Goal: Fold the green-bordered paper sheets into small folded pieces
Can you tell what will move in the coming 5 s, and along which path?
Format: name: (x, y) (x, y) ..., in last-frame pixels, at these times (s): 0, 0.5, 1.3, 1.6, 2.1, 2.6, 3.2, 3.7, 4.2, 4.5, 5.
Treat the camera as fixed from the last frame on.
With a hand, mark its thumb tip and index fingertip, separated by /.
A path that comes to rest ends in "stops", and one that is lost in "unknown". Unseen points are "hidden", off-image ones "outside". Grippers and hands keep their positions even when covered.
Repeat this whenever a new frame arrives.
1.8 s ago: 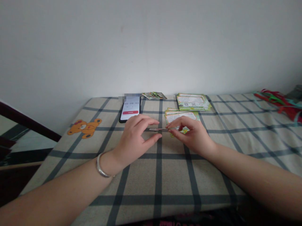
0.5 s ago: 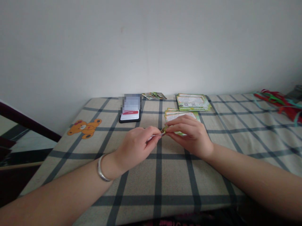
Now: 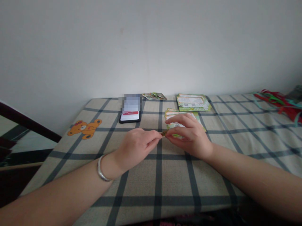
folded green-bordered paper: (162, 134) (164, 134) (163, 134) (163, 134) (159, 135) (160, 129) (159, 135) (162, 137) (160, 137) (159, 136) (157, 137)
left hand: (159, 138)/(160, 138) (160, 138)/(160, 139) (158, 137)/(157, 139) (159, 137)/(157, 138) (159, 136)/(159, 133) (156, 132)/(155, 135) (158, 136)/(159, 137) (160, 137)/(161, 138) stops
right hand: (168, 136)/(169, 136) (170, 135)/(169, 134) (169, 134)/(167, 134) (170, 133)/(168, 133) (167, 135)/(166, 134) (173, 132)/(167, 132) (168, 136)/(163, 136) (168, 130)/(165, 138) (166, 137)/(168, 138) stops

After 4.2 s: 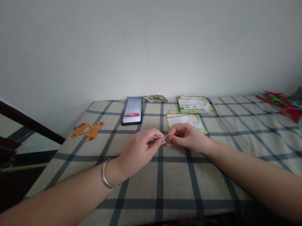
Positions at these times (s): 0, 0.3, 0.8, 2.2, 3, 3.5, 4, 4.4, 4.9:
folded green-bordered paper: (161, 139) (160, 139) (158, 140) (155, 141) (156, 137) (166, 128) (164, 129) (166, 131) (162, 135)
left hand: (162, 139)/(164, 141) (163, 138)/(164, 140) (162, 138)/(162, 141) (160, 139)/(162, 144) (160, 136)/(161, 138) (159, 136)/(160, 124) (159, 134)/(163, 130) (159, 134)/(164, 127) (161, 137)/(162, 136)
right hand: (168, 140)/(169, 141) (169, 140)/(169, 141) (168, 139)/(169, 141) (170, 142)/(168, 142) (167, 136)/(168, 138) (175, 123)/(177, 126) (171, 135)/(167, 133) (171, 134)/(169, 134) (166, 137)/(169, 138)

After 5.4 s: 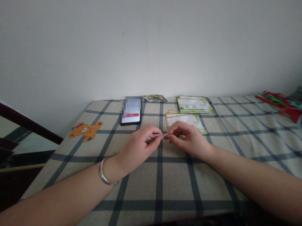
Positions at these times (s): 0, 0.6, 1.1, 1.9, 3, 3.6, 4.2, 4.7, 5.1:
folded green-bordered paper: (160, 136) (162, 139) (159, 138) (160, 143) (163, 134) (162, 134) (164, 131) stops
left hand: (160, 137)/(162, 137) (159, 137)/(161, 140) (160, 139)/(161, 142) (161, 141)/(161, 147) (159, 134)/(163, 134) (156, 131)/(160, 123) (163, 141)/(162, 125) stops
right hand: (168, 137)/(170, 137) (166, 139)/(166, 139) (169, 140)/(167, 141) (168, 146)/(168, 145) (172, 136)/(172, 136) (171, 132)/(171, 128) (168, 133)/(164, 126) (166, 137)/(160, 126) (165, 137)/(161, 125)

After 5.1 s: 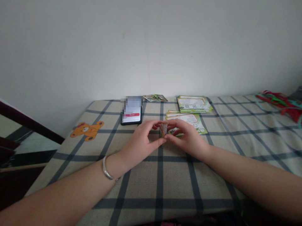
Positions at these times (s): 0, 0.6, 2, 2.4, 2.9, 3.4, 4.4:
folded green-bordered paper: (163, 130) (164, 133) (161, 139) stops
left hand: (164, 138)/(162, 124) (160, 136)/(163, 125) (156, 136)/(161, 132) (156, 139)/(161, 135) (155, 139)/(159, 136) (154, 137)/(157, 133) (153, 135)/(158, 133)
right hand: (166, 137)/(162, 124) (169, 134)/(164, 126) (171, 138)/(161, 133) (171, 140)/(159, 140) (170, 141)/(159, 142) (170, 142)/(161, 144) (168, 144)/(161, 143)

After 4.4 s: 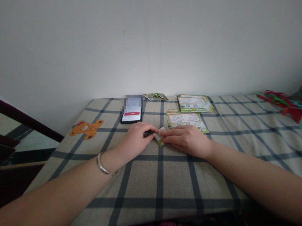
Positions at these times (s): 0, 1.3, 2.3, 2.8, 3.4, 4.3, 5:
left hand: (153, 134)/(158, 132) (155, 137)/(158, 136) (159, 141)/(164, 134) (156, 138)/(158, 136) (156, 136)/(155, 139) (157, 143)/(153, 141) (153, 139)/(151, 142)
right hand: (169, 143)/(162, 142) (170, 145)/(161, 145) (171, 141)/(166, 143) (172, 139)/(164, 136) (170, 139)/(166, 138) (167, 142)/(166, 140) (170, 138)/(169, 138)

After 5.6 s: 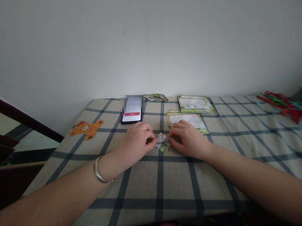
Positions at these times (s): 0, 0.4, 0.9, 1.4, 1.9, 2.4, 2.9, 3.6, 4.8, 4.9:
left hand: (157, 139)/(152, 143) (157, 138)/(153, 142) (156, 137)/(154, 138) (159, 137)/(159, 139) (159, 139)/(160, 137) (159, 142)/(158, 143) (159, 140)/(155, 142) (158, 137)/(154, 140) (160, 139)/(161, 139) (160, 140)/(161, 140)
right hand: (170, 139)/(170, 140) (170, 137)/(168, 138) (167, 139)/(165, 138) (167, 141)/(165, 140) (168, 140)/(164, 135) (167, 140)/(164, 141) (168, 138)/(170, 140) (167, 136)/(167, 135) (167, 137)/(167, 138) (167, 137)/(166, 138)

